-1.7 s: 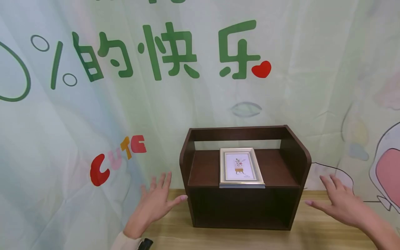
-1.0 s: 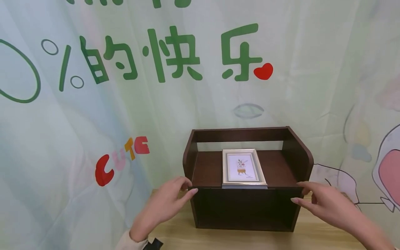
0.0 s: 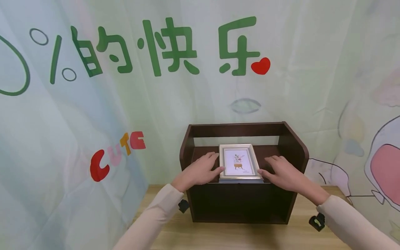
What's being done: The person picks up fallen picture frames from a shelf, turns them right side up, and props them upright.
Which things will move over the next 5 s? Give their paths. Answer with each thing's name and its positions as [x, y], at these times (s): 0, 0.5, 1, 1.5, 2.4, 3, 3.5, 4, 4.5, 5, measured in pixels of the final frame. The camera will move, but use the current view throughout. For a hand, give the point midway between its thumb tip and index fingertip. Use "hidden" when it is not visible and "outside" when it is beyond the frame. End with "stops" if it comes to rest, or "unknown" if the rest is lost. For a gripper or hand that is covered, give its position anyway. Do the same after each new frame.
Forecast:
silver picture frame with a plant print: [239, 162] [239, 162] [238, 162] [238, 163] [239, 156] [236, 148] stops
left hand: [214, 160] [216, 155] [217, 159] [215, 158] [213, 146] [209, 142] stops
right hand: [253, 165] [248, 160] [247, 159] [244, 160] [246, 154] [245, 146] [245, 145] [246, 146] [245, 146] [244, 152]

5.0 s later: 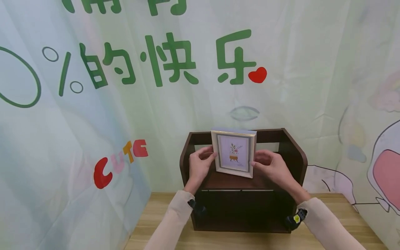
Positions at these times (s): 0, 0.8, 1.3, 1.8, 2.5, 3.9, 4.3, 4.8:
left hand: [209, 149] [212, 145] [216, 143] [219, 143] [215, 139] [229, 140] stops
right hand: [243, 158] [234, 167] [228, 167] [224, 169] [224, 168] [227, 164] [230, 159] [226, 160]

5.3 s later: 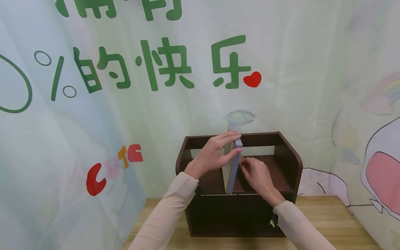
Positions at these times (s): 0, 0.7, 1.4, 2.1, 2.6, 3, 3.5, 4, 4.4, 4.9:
silver picture frame with a plant print: [232, 158] [240, 159] [242, 160] [241, 160] [242, 159] [242, 159] [241, 160] [240, 160] [238, 161] [236, 159]
left hand: [233, 144] [248, 146] [250, 147] [238, 137] [231, 141] [228, 143] [229, 143] [221, 144] [215, 147] [210, 152]
right hand: [232, 165] [243, 168] [244, 169] [245, 173] [239, 169] [233, 170] [233, 171] [238, 171] [245, 166] [247, 158]

